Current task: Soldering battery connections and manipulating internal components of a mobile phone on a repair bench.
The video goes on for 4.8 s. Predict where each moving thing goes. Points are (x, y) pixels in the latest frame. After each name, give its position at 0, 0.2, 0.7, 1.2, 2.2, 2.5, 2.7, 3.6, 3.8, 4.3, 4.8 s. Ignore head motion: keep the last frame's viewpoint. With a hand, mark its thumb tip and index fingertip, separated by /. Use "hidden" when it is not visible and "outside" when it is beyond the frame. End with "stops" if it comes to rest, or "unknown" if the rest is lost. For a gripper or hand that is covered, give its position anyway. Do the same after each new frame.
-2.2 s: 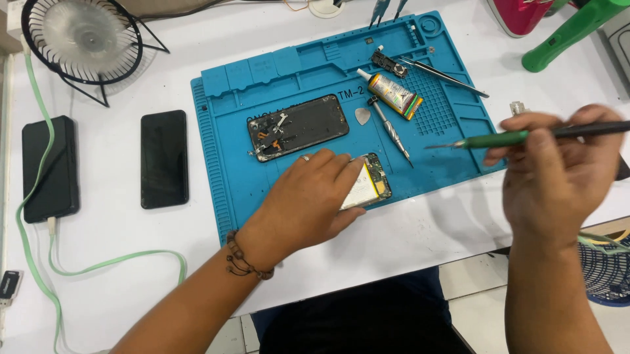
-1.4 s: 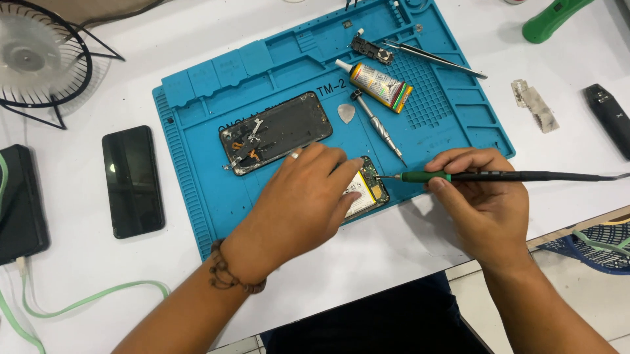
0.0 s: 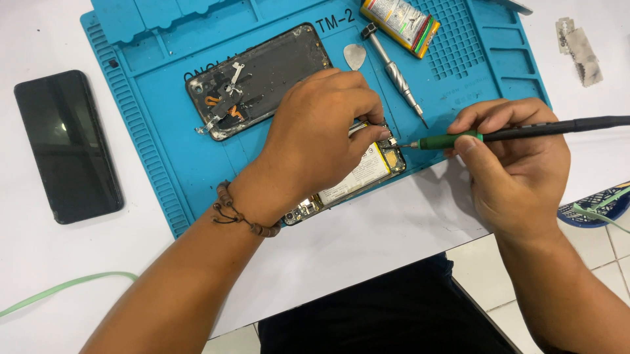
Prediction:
left hand: (387, 132)/(372, 133) (387, 132)/(372, 133) (387, 133)/(371, 134) (388, 133)/(372, 132) (396, 134)/(386, 125) (393, 133)/(383, 128) (393, 132)/(380, 130) stops
right hand: (461, 138)/(489, 129) (463, 139)/(489, 129) (463, 136)/(488, 127) (461, 138)/(491, 133) (455, 141)/(471, 135) (453, 141)/(476, 130) (455, 139)/(480, 129) (459, 136)/(487, 130) stops

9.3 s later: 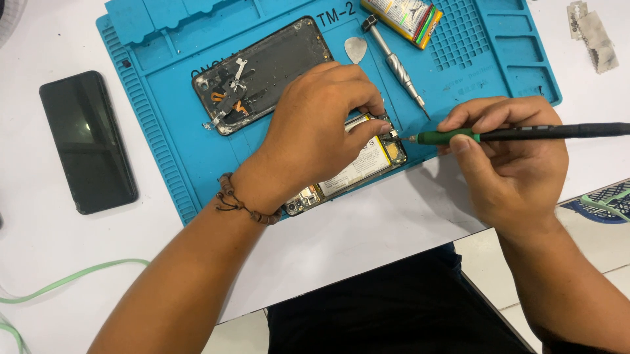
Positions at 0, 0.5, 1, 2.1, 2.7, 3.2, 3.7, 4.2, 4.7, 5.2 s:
right hand: (458, 134)/(486, 126) (460, 133)/(487, 126) (459, 132)/(487, 126) (460, 133)/(487, 127) (459, 135)/(486, 126) (459, 133)/(487, 126) (459, 133)/(487, 127) (459, 135)/(487, 127) (459, 133)/(487, 127) (471, 130)/(500, 123)

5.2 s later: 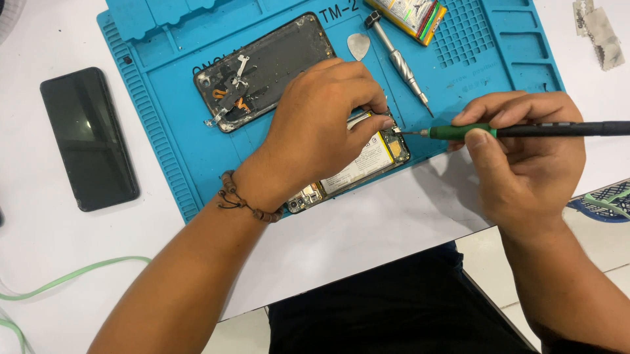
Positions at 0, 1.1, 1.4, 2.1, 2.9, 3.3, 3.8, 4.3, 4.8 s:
green and black soldering iron: (518, 131) (510, 133) (510, 133) (524, 137) (558, 131) (518, 138) (509, 141) stops
left hand: (391, 122)/(378, 119) (375, 127)/(385, 130) (385, 125)/(387, 133) (370, 72)/(407, 43) (387, 128)/(381, 142) (387, 126)/(384, 132) (382, 124)/(377, 132) (376, 120)/(376, 131) (373, 117)/(372, 131)
right hand: (475, 127)/(504, 121) (459, 132)/(489, 124) (459, 133)/(489, 124) (479, 130)/(514, 126) (516, 123)/(555, 120) (467, 138)/(499, 132) (458, 140)/(489, 133) stops

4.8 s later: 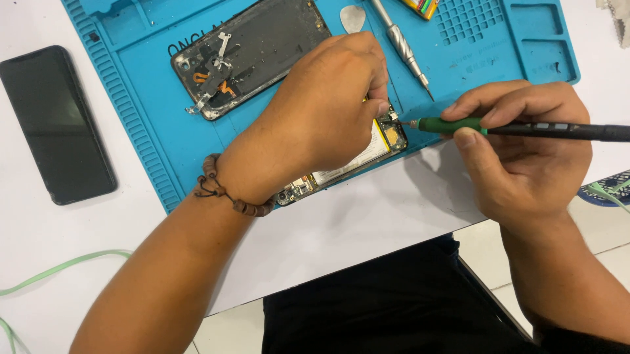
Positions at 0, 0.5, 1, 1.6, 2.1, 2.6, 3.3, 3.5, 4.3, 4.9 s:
right hand: (462, 125)/(498, 119) (486, 114)/(523, 109) (465, 122)/(498, 114) (462, 129)/(497, 122) stops

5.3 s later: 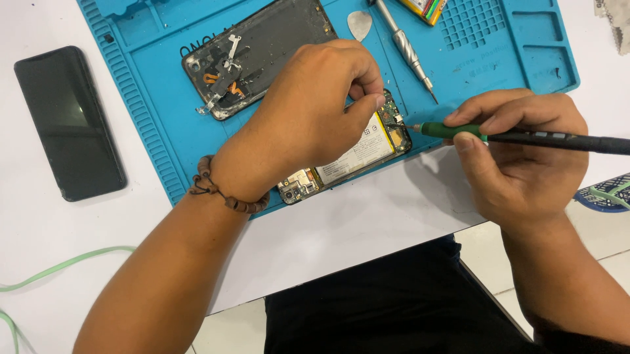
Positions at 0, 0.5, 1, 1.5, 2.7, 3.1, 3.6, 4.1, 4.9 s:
green and black soldering iron: (512, 137) (513, 135) (513, 136) (512, 136) (512, 137) (512, 136) (519, 135) (551, 112) (584, 116)
left hand: (377, 95)/(370, 109) (377, 95)/(370, 110) (377, 95)/(370, 110) (377, 95)/(370, 111) (378, 96)/(369, 110) (377, 97)/(371, 110) (377, 96)/(370, 111) (351, 62)/(352, 72) outside
right hand: (460, 129)/(496, 125) (462, 128)/(499, 124) (463, 128)/(502, 124) (462, 128)/(501, 124) (462, 130)/(502, 124) (462, 128)/(504, 122) (477, 122)/(518, 118) (531, 101)/(569, 98) (538, 104)/(577, 97)

